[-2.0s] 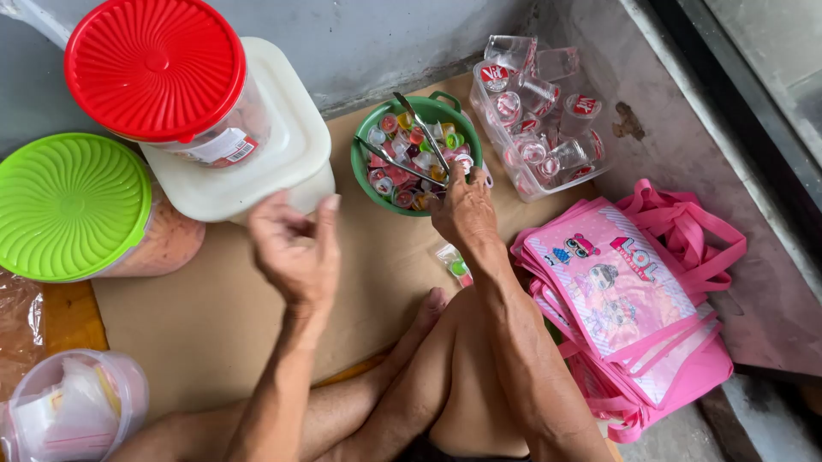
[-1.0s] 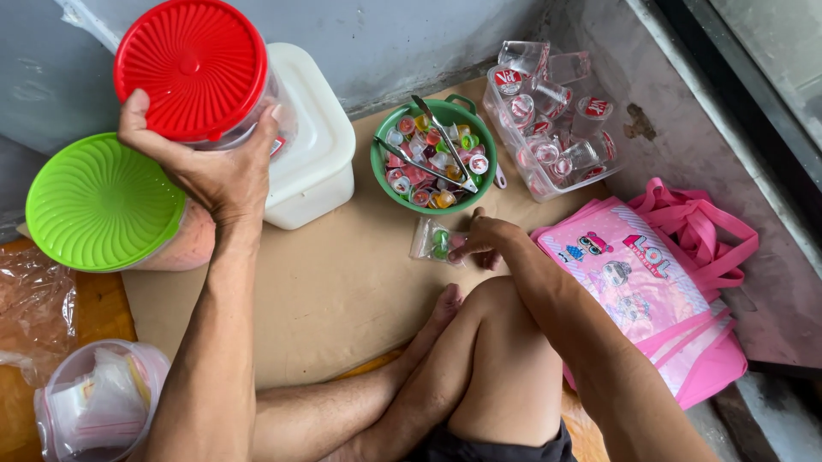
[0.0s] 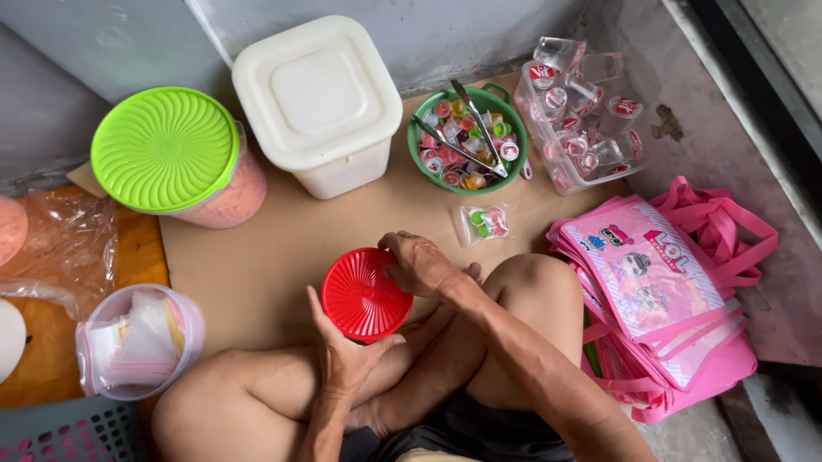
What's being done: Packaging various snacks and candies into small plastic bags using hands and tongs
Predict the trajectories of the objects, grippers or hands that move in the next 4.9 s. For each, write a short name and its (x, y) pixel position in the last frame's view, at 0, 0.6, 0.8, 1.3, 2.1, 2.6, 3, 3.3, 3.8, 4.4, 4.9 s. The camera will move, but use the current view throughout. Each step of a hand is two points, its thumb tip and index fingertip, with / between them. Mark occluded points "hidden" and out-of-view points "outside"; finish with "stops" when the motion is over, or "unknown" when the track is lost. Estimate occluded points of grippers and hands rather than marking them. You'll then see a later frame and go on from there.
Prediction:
red ribbed round lid: (367, 294) (383, 310) (380, 307) (353, 213) (345, 110) stops
clear round cookie container: (369, 308) (384, 325) (383, 322) (386, 299) stops
small clear zip bag: hidden hidden hidden hidden hidden (144, 323) (205, 312) (324, 300) (315, 313) (316, 309) (347, 321)
left hand: (402, 341)/(305, 292) (403, 358)/(328, 299) (413, 377)/(320, 302) (402, 347)/(318, 296) (164, 322)/(136, 324) (146, 328)/(137, 325) (170, 318)/(173, 312) (335, 304)/(317, 301) (331, 303)/(319, 305) (334, 306)/(325, 308) (357, 320)/(320, 301)
right hand: (386, 267)/(381, 247) (410, 309)/(428, 295) (408, 307)/(423, 284) (392, 229)/(398, 229) (383, 186)/(390, 175) (408, 202)/(409, 198) (351, 270)/(351, 256) (350, 306)/(355, 291) (344, 312)/(351, 293) (345, 314)/(359, 294) (345, 331)/(357, 313)

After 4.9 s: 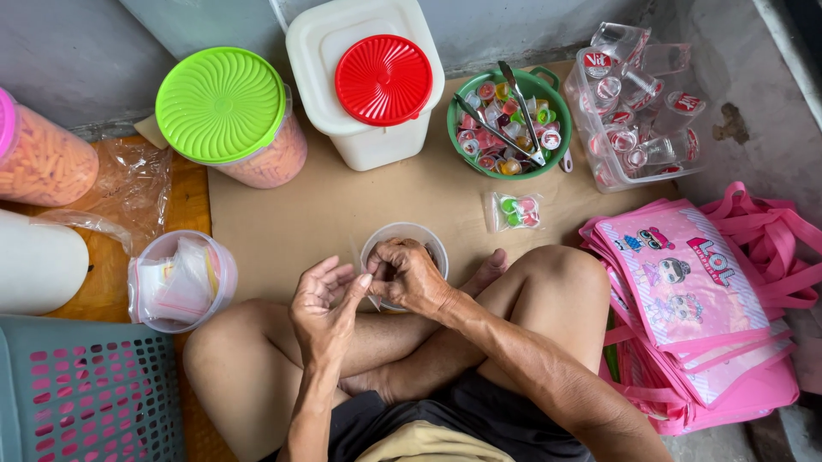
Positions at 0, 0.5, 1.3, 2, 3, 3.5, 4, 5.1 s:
small clear zip bag: (361, 280) (357, 287) (337, 280) (324, 288) (291, 285) stops
metal tongs: (510, 122) (510, 122) (510, 122) (510, 122) (510, 122) (496, 109) (492, 167) (423, 264)
left hand: (370, 280)/(338, 258) (342, 284)/(333, 268) (347, 268)/(355, 251) (306, 262)/(336, 259) (273, 269)/(301, 261) (264, 271)/(306, 255) stops
right hand: (359, 289)/(371, 274) (364, 275)/(368, 271) (361, 287)/(352, 283) (355, 279)/(362, 273) (387, 221)/(391, 225) (496, 144)/(515, 123) (490, 201)/(497, 171) (421, 276)/(432, 268)

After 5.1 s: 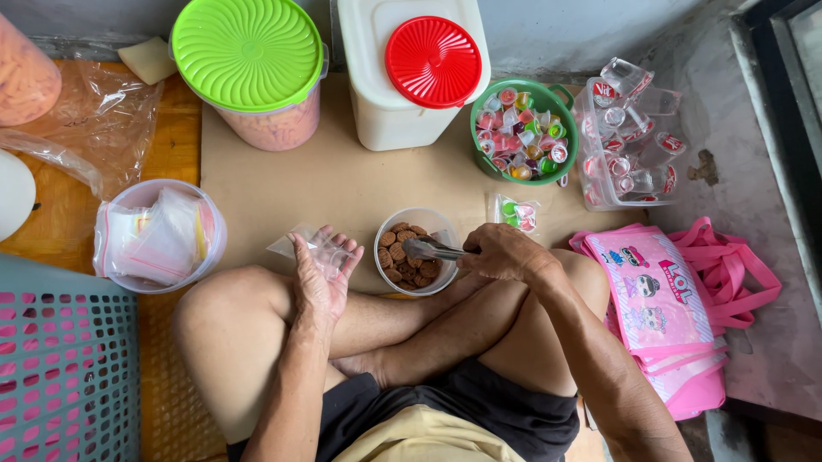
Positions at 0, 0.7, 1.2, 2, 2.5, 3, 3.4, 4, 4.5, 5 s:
metal tongs: (443, 252) (438, 252) (426, 245) (416, 243) (420, 262) (365, 277) (439, 257) (432, 246) (391, 274) (395, 268)
round brown cookie: hidden hidden hidden hidden (375, 243) (323, 264) (323, 256) (323, 256) hidden hidden
right hand: (458, 261)/(464, 256) (453, 272)/(458, 255) (457, 260)/(447, 248) (451, 253)/(437, 251) (458, 287)/(450, 267) (401, 290)/(391, 280) (478, 277)/(466, 265) (469, 264)/(459, 253) (443, 290)/(421, 278) (444, 288)/(427, 275)

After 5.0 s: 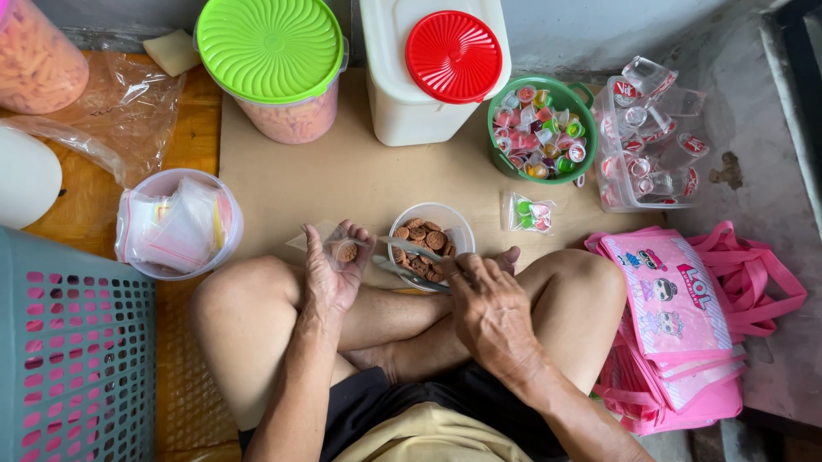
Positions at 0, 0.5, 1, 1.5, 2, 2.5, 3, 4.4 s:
metal tongs: (414, 263) (453, 265) (448, 260) (401, 273) (415, 263) (444, 249) (447, 246) (548, 135)
right hand: (461, 284)/(444, 271) (482, 292)/(481, 281) (480, 284)/(481, 272) (455, 295)/(430, 268) (459, 282)/(447, 268) (480, 267)/(469, 256) (486, 273)/(472, 256) (542, 162)/(569, 148)

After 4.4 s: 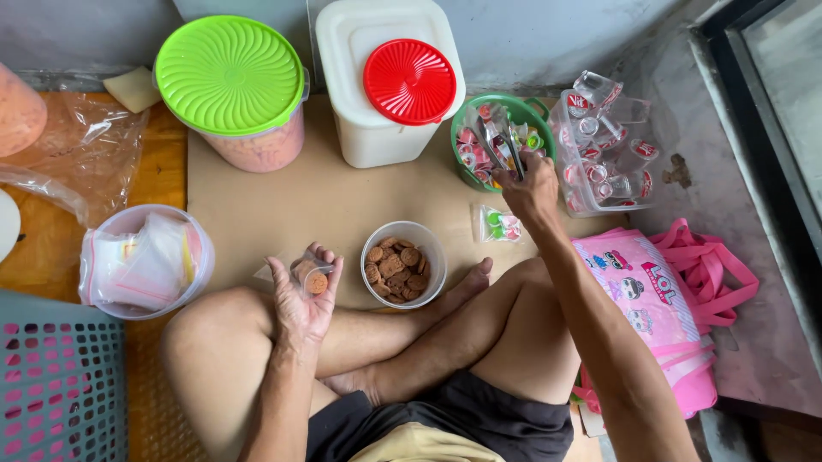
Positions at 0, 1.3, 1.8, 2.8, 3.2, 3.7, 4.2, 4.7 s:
small clear zip bag: (299, 273) (337, 275) (385, 266) (392, 278) (390, 280) (396, 280) stops
left hand: (268, 257)/(315, 244) (316, 273)/(327, 240) (378, 295)/(365, 256) (376, 301)/(368, 282) (375, 259)/(373, 258) (393, 259)/(371, 240) (404, 259)/(375, 234) (396, 261)/(369, 235)
right hand: (498, 174)/(522, 159) (368, 285)/(368, 284) (422, 250)/(417, 240) (397, 267)/(397, 250) (403, 253)/(406, 243) (406, 258)/(409, 248) (406, 259)/(415, 250) (406, 260)/(420, 253)

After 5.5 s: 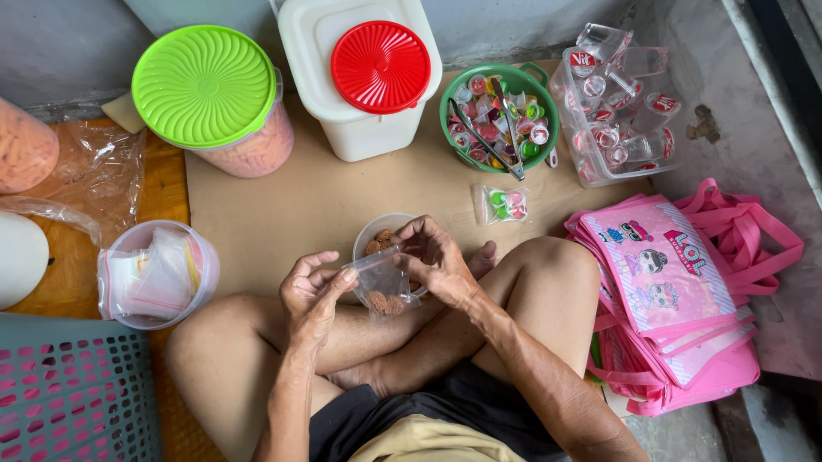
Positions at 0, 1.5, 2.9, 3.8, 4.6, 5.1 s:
red ribbed round lid: (380, 68) (380, 68) (364, 73) (393, 254) (353, 248) (229, 209)
clear round cookie container: (390, 254) (390, 254) (390, 254) (393, 268) (356, 262) (254, 236)
small clear zip bag: (384, 282) (406, 269) (474, 229) stops
left hand: (353, 274)/(336, 254) (368, 262)/(358, 259) (358, 282)/(343, 274) (337, 267)/(354, 269) (329, 255)/(316, 262) (174, 216)/(184, 240)
right hand: (391, 261)/(398, 241) (414, 262)/(412, 259) (362, 131)/(394, 48) (398, 310)/(402, 244) (378, 289)/(385, 223) (381, 280)/(385, 231)

